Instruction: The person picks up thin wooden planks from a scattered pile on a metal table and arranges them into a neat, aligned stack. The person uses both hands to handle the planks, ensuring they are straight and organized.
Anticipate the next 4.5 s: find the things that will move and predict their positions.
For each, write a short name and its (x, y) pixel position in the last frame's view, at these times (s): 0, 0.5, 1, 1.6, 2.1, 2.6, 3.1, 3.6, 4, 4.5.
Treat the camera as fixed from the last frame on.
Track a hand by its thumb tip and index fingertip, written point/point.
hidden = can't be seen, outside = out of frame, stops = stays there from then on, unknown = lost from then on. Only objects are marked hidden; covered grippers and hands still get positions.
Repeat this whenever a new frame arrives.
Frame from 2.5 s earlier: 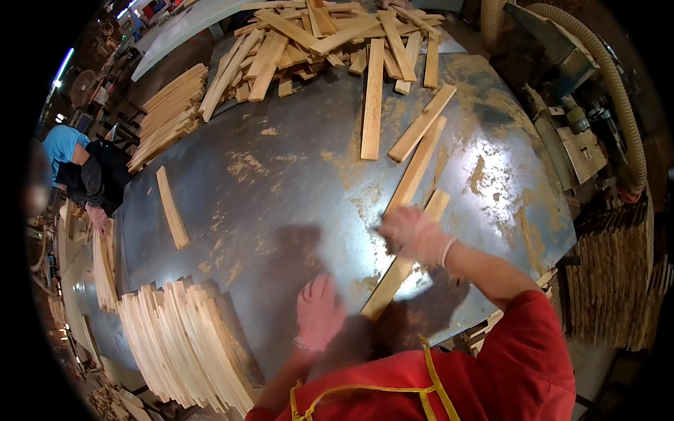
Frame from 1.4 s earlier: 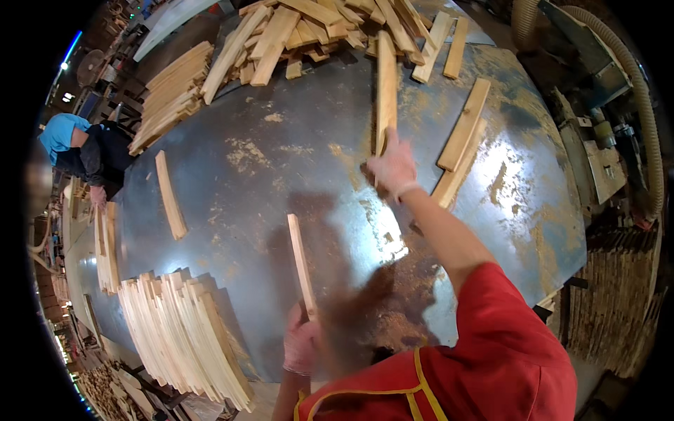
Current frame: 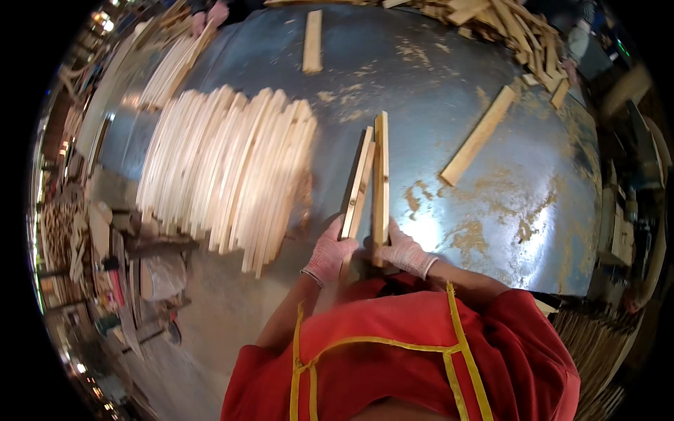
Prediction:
thin wooden plank: (356, 184) (299, 188) (299, 188) (299, 188) (299, 188) (299, 188) hidden hidden hidden hidden
thin wooden plank: (362, 192) (305, 189) (305, 189) (305, 189) (305, 189) (305, 189) hidden hidden hidden hidden
thin wooden plank: (381, 184) (311, 183) (311, 183) (311, 183) (311, 183) (311, 183) hidden hidden hidden hidden
thin wooden plank: (478, 136) (478, 136) (413, 84) (312, 40) (370, 176) (337, 189) outside hidden hidden hidden
thin wooden plank: (313, 41) (313, 41) (313, 41) (320, 53) (362, 185) (320, 189) (320, 189) (320, 189) (320, 189) hidden
small bundle of wooden planks: hidden hidden hidden hidden hidden hidden hidden (294, 198) (294, 198) (320, 187)
left hand: (357, 242)/(353, 217) (304, 222)/(284, 201) (287, 166)/(265, 151) (292, 167)/(270, 149) (284, 179)/(267, 164) (273, 278)/(255, 265) (281, 270)/(268, 260) (260, 276)/(248, 272) (233, 261)/(241, 259) (297, 212)/(288, 213)
right hand: (375, 241)/(388, 209) (361, 160)/(370, 148) (415, 123)/(426, 107) (325, 70)/(333, 57) (356, 243)/(370, 205) (335, 244)/(333, 231) (496, 28)/(502, 41) (350, 222)/(349, 205) (337, 219)/(338, 201) (352, 174)/(354, 165)

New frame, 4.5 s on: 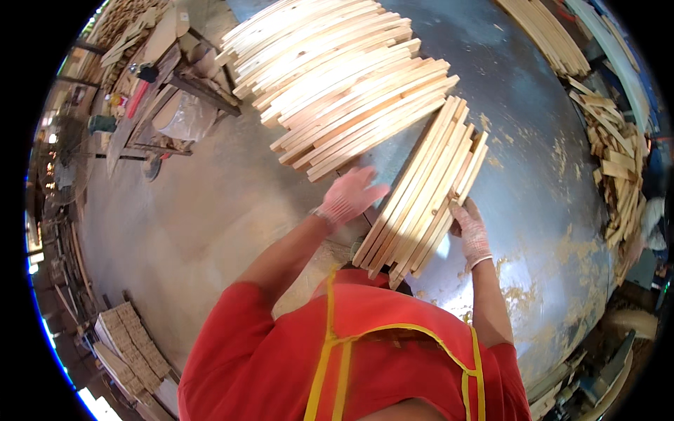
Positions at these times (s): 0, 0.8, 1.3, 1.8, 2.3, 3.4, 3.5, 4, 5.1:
small bundle of wooden planks: (423, 189) (572, 167) (411, 147) (411, 147) (411, 147) (411, 147) (411, 147) (411, 147) (417, 162)
large bundle of wooden planks: (363, 118) (363, 118) (363, 118) (368, 122) (379, 130) (482, 24) (495, 28) (353, 119) (353, 119)
left hand: (386, 190)/(372, 178) (521, 164)/(526, 104) (385, 162)/(399, 141) (292, 130)/(289, 126) (329, 137)/(326, 127) (419, 29)/outside (408, 45)/outside (324, 98)/(340, 87) (301, 205)/(308, 179)
right hand: (454, 204)/(455, 194) (548, 193)/(569, 185) (464, 221)/(475, 207) (410, 129)/(414, 132) (412, 141)/(438, 154) (465, 60)/(521, 70) (449, 76)/(504, 76) (393, 174)/(404, 155) (408, 189)/(423, 178)

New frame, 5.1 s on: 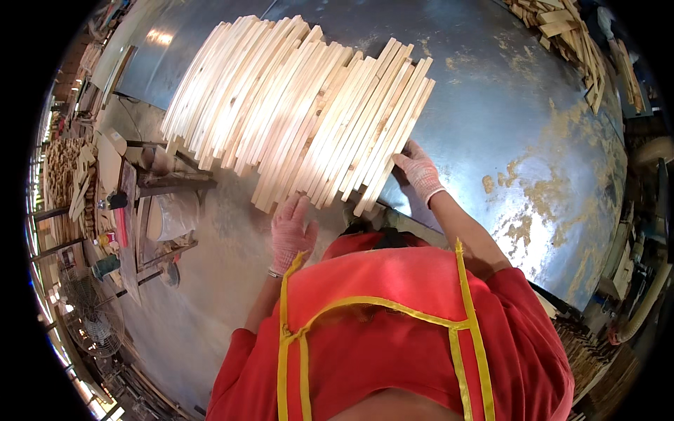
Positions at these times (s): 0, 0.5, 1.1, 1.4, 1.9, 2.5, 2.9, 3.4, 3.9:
thin wooden plank: (398, 145) (398, 145) (401, 137) (433, 124) (593, 8) hidden hidden hidden hidden
thin wooden plank: hidden hidden hidden hidden hidden (364, 118) (364, 110) (237, 98) (226, 93)
left hand: (312, 225)/(305, 200) (347, 199)/(341, 175) (381, 161)/(367, 144) (434, 147)/(417, 142) (339, 206)/(334, 199) (321, 198)/(328, 199) (343, 172)/(342, 159) (216, 149)/(215, 143) (251, 204)/(241, 193)
right hand: (392, 156)/(399, 139) (417, 118)/(417, 108) (419, 63)/(424, 51) (425, 188)/(406, 172) (581, 43)/(568, 34) (393, 143)/(399, 134) (396, 144)/(405, 131) (387, 143)/(409, 126) (387, 143)/(410, 131)

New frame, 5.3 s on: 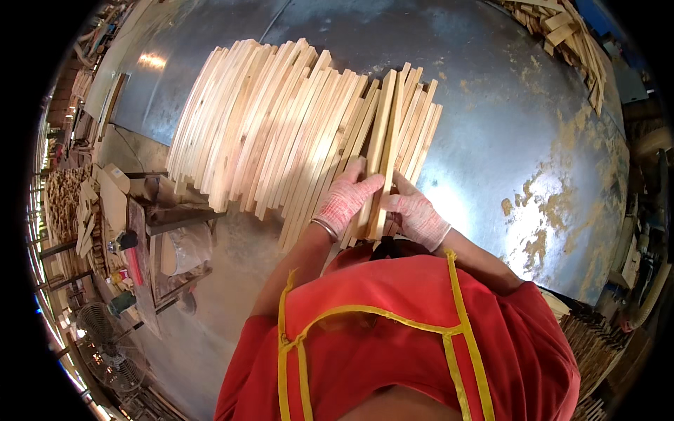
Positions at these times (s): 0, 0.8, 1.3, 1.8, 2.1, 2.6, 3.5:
pair of wooden planks: (384, 153) (430, 133) (436, 139) (429, 141) hidden hidden hidden
few wooden planks: hidden hidden (398, 155) (392, 142) (431, 133) (596, 25) hidden
left hand: (378, 176)/(367, 165) (353, 228)/(357, 224) (355, 234)/(363, 230) (374, 211)/(373, 197) (394, 238)/(380, 197) (380, 249)/(370, 216) (337, 231)/(316, 209)
right hand: (381, 200)/(376, 173) (413, 188)/(429, 161) (407, 181)/(430, 162) (405, 182)/(426, 162) (417, 192)/(428, 168) (608, 58)/(593, 52) (391, 181)/(404, 160)

